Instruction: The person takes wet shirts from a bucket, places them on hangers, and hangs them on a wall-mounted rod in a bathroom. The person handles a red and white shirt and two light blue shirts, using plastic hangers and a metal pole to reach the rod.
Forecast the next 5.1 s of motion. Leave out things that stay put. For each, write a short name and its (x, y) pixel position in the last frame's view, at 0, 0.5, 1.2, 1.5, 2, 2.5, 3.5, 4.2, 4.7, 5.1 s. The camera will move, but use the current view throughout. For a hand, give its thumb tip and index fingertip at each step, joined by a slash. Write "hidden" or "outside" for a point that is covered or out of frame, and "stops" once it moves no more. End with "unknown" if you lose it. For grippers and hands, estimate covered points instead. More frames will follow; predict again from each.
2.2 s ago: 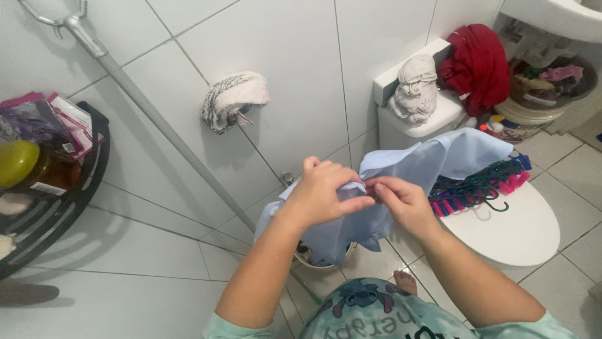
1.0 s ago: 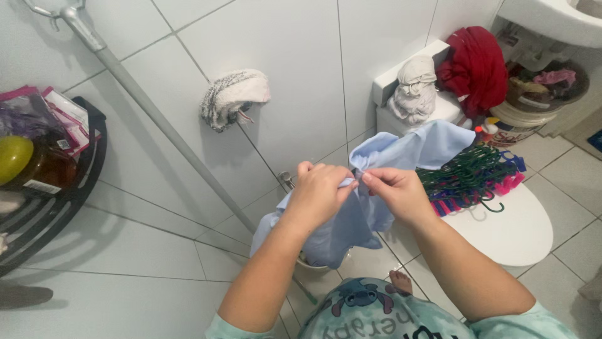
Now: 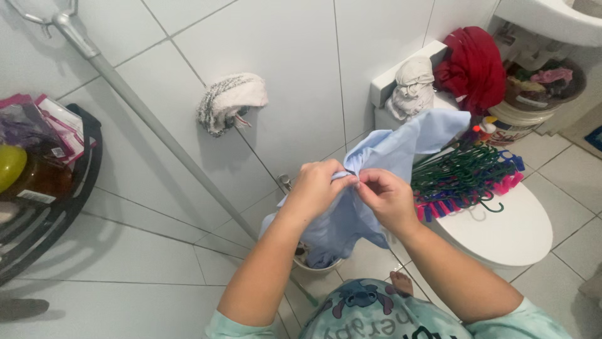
light blue collared shirt: (356, 200) (355, 194) (371, 194) (381, 211) (385, 190) (371, 170) outside (236, 289) (403, 241) (425, 280)
green plastic hanger: hidden hidden hidden hidden (379, 124) (360, 114) (101, 302) (155, 176) (299, 47) (386, 37)
forked metal pole: (179, 153) (179, 153) (179, 153) (179, 153) (179, 153) (179, 153) (179, 153) (399, 161) (377, 213) (394, 211)
left hand: (355, 179)/(344, 173) (361, 174)/(348, 169) (352, 186)/(352, 177) (363, 199)/(358, 199) (355, 208)/(349, 183) (306, 154)/(290, 150) outside (67, 304)/(25, 303) (183, 206)/(130, 204) (227, 228)/(165, 207)
right hand: (359, 186)/(359, 179) (357, 175)/(361, 167) (397, 167)/(396, 155) (397, 162)/(406, 164) (420, 142)/(423, 134) (429, 111)/(421, 99) (233, 207)/(228, 210) (418, 266)/(405, 260) (421, 293)/(411, 281) (421, 289)/(409, 275)

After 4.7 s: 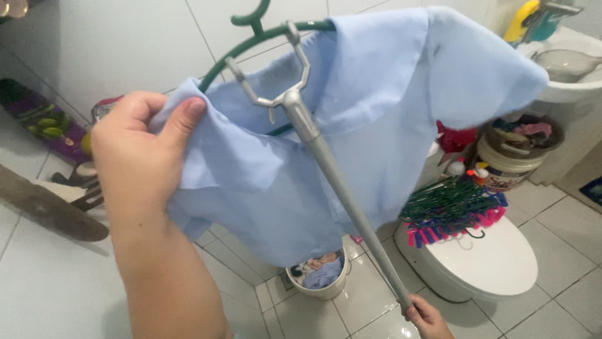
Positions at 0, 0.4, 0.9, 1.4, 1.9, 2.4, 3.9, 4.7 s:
light blue collared shirt: (325, 155) (334, 173) (335, 139) (314, 24) outside hidden hidden hidden
green plastic hanger: (261, 38) (288, 30) (288, 3) hidden hidden hidden hidden hidden
forked metal pole: (353, 209) (363, 202) (360, 178) (379, 128) (387, 86) (444, 90) (398, 137) (214, 175)
left hand: (204, 98)/(179, 107) (221, 98)/(195, 105) (227, 83)/(180, 72) (395, 262)/(376, 230) (401, 75)/(385, 50) (307, 141)/(287, 105) (289, 169)/(272, 142) (207, 166)/(210, 160)
right hand: (403, 304)/(395, 294) (400, 297)/(391, 285) (404, 280)/(396, 271) (383, 181)/(373, 175) (389, 230)/(403, 208) (435, 55)/(430, 40) (386, 207)/(390, 193) (354, 275)/(353, 256)

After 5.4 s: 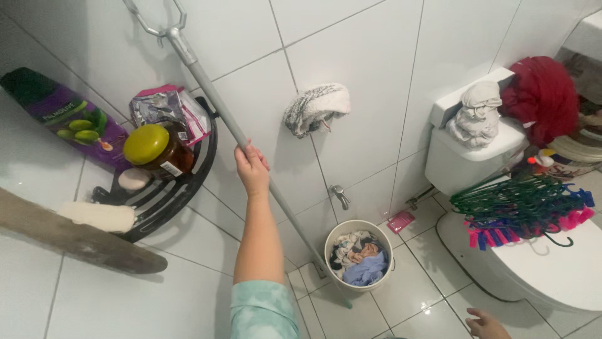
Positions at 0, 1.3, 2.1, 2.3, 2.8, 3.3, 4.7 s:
forked metal pole: (254, 162) (245, 176) stops
periwinkle blue shirt: (365, 270) (365, 270) (368, 258) (368, 248) (357, 193) (379, 187) (371, 195)
left hand: (249, 147)/(250, 140) (335, 233)/(329, 228) (353, 248)/(329, 227) (363, 252)/(332, 225) (373, 236)/(325, 210) (311, 180)/(312, 174) (352, 198)/(349, 196)
right hand: (442, 303)/(448, 294) (359, 255)/(355, 250) (372, 236)/(373, 234) (365, 221)/(370, 219) (343, 136)/(344, 136) (500, 178)/(503, 177) (397, 192)/(368, 189)

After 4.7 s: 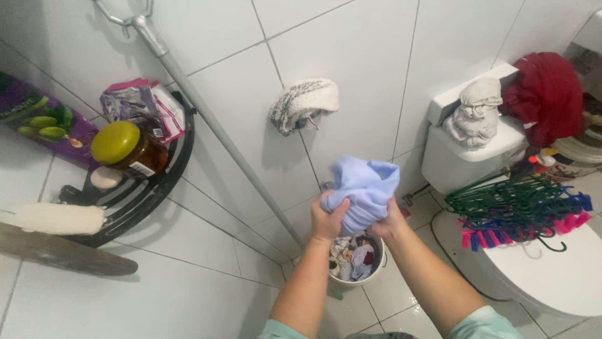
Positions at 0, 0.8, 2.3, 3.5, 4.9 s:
periwinkle blue shirt: (362, 193) (345, 179) (424, 178) (462, 198) (463, 187)
left hand: (342, 196)/(340, 193) (316, 177)/(324, 176) (414, 145)/(403, 134) (409, 121)/(421, 123) (435, 160)/(434, 149)
right hand: (390, 191)/(361, 185) (369, 174)/(365, 152) (457, 180)/(428, 181) (526, 247)/(511, 239) (538, 160)/(526, 131)

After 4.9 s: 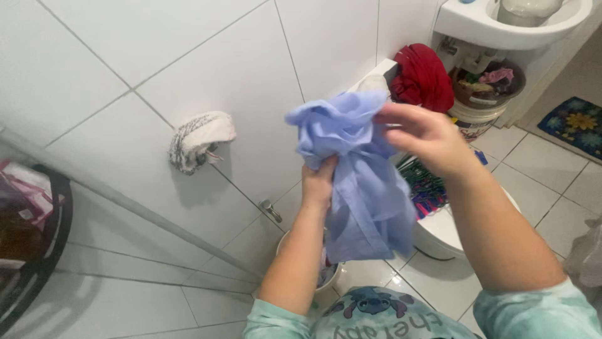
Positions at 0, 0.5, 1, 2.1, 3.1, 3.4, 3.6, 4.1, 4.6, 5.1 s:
periwinkle blue shirt: (357, 174) (350, 164) (361, 158) (361, 184) (344, 190) (351, 210) (346, 210) (335, 211) (344, 191) (352, 176)
left hand: (336, 155)/(334, 144) (286, 152)/(296, 144) (252, 126)/(255, 128) (315, 153)/(307, 147) (316, 116)/(313, 121) (328, 180)/(310, 166) (307, 174)/(300, 173) (317, 173)/(315, 161) (319, 161)/(316, 154) (317, 154)/(312, 147)
right hand: (397, 138)/(385, 115) (407, 137)/(401, 130) (466, 81)/(464, 81) (366, 71)/(370, 53) (363, 138)/(370, 114) (389, 114)/(391, 116) (383, 123)/(383, 124) (450, 127)/(445, 113) (444, 171)/(438, 159) (437, 156)/(435, 157)

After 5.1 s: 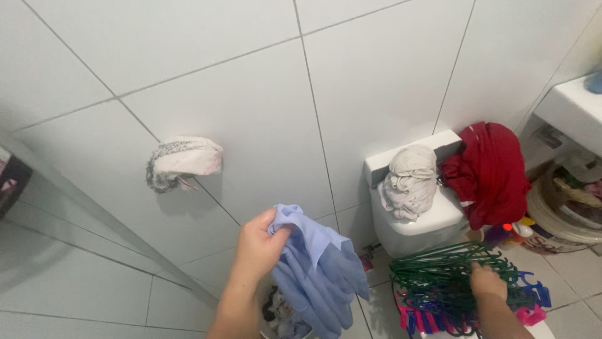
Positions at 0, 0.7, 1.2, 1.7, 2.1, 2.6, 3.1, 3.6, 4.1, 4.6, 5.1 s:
periwinkle blue shirt: (318, 268) (310, 277) (320, 286) (292, 332) outside (294, 321) (290, 293) (268, 330) outside (258, 322) outside
green plastic hanger: (466, 273) (505, 319) (400, 321) outside (373, 295) (355, 247) (301, 280) (251, 292) (234, 273) (255, 251) (279, 267)
left hand: (290, 225)/(291, 215) (301, 211)/(311, 191) (300, 187)/(300, 189) (338, 285)/(339, 259) (339, 267)/(326, 239) (317, 251)/(295, 219) (260, 270)/(265, 243) (231, 276)/(212, 260) (214, 268)/(193, 263) (199, 243)/(195, 239) (252, 288)/(241, 268)
right hand: (475, 264)/(473, 263) outside/(599, 285) (461, 295)/(471, 296) (434, 298)/(447, 296) (416, 322)/(448, 329) (323, 307)/(332, 290) (341, 273)/(338, 263) (401, 247)/(398, 249) (317, 314)/(315, 291) (341, 292)/(352, 279) (366, 299)/(377, 281)

